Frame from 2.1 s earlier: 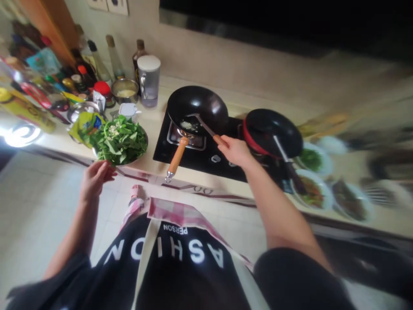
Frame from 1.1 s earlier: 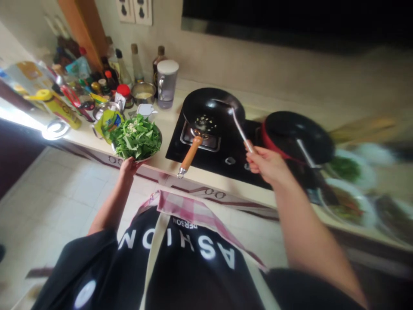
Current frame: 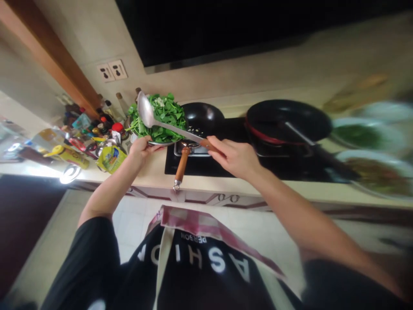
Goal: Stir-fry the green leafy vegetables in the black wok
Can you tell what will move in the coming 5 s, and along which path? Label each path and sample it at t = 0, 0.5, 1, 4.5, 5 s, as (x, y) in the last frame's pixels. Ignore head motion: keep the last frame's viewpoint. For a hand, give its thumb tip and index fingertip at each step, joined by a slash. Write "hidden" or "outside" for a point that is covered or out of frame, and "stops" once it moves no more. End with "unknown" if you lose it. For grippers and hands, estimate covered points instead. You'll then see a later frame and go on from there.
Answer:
metal ladle with wooden handle: (176, 130) (200, 122) (220, 124) (207, 114) (218, 114)
steel bowl: (158, 125) (160, 122) (162, 118) (170, 115) (163, 111)
green leafy vegetables: (159, 118) (167, 116) (174, 115) (176, 114) (173, 113)
right hand: (211, 151)/(207, 138) (227, 143)/(227, 131) (239, 146)/(241, 137) (226, 139)/(228, 129) (237, 143)/(238, 133)

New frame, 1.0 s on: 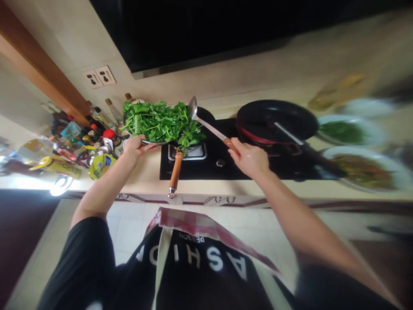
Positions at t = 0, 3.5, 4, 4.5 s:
metal ladle with wooden handle: (210, 128) (197, 120) (207, 120) (200, 125)
steel bowl: (152, 126) (160, 122) (152, 118) (151, 120)
left hand: (148, 140)/(144, 133) (159, 133)/(153, 128) (152, 133)/(148, 127) (151, 132)/(147, 126)
right hand: (230, 150)/(232, 140) (216, 144)/(218, 134) (227, 147)/(228, 137) (222, 147)/(224, 135)

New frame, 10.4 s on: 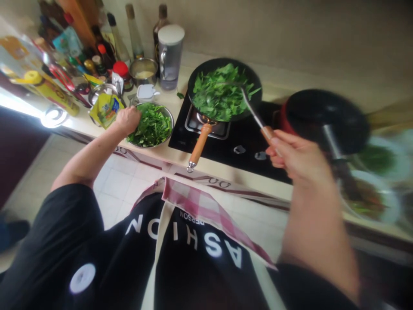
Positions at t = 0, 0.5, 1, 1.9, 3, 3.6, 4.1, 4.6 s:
metal ladle with wooden handle: (254, 114) (262, 110) (269, 117) (264, 116) (175, 124) (188, 107) (261, 78) (254, 86)
steel bowl: (150, 126) (150, 126) (150, 126) (150, 126) hidden (167, 91) (193, 70) (199, 62)
right hand: (266, 141)/(266, 129) (265, 140)/(272, 130) (262, 156)/(279, 153) (268, 156)/(278, 140) (200, 145)/(195, 132) (227, 136)/(224, 122) (270, 122)/(275, 109) (272, 121)/(277, 108)

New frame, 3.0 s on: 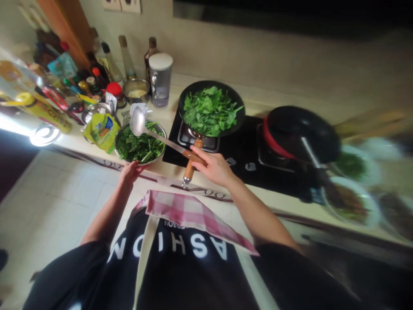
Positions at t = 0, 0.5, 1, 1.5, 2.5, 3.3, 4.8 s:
metal ladle with wooden handle: (168, 142) (179, 127) (242, 102) (237, 108) (248, 111) (246, 114) (255, 96)
steel bowl: hidden (159, 111) (182, 93) (187, 86) (173, 84) (164, 91) (134, 140)
right hand: (193, 162)/(187, 148) (217, 154)/(214, 140) (254, 140)/(257, 128) (256, 139)/(258, 127) (260, 142)/(262, 134) (261, 144)/(263, 140) (274, 93)/(278, 97)

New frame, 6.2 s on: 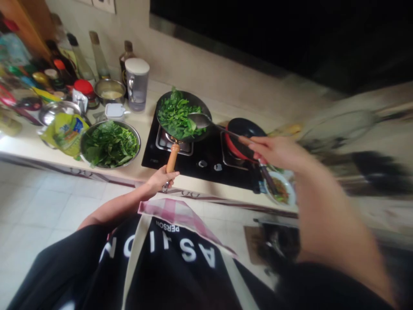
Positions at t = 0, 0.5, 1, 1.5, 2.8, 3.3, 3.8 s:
metal ladle with wooden handle: (223, 129) (211, 108) (208, 137) (204, 138) (205, 137) (221, 135) hidden
green leafy vegetables: (179, 115) (179, 117) (180, 126) (181, 120) (180, 122) (180, 122) hidden
right hand: (245, 144)/(243, 147) (219, 111)/(218, 114) (226, 157)/(227, 147) (222, 157)/(222, 149) (230, 157)/(226, 146) (239, 147)/(234, 141) unknown

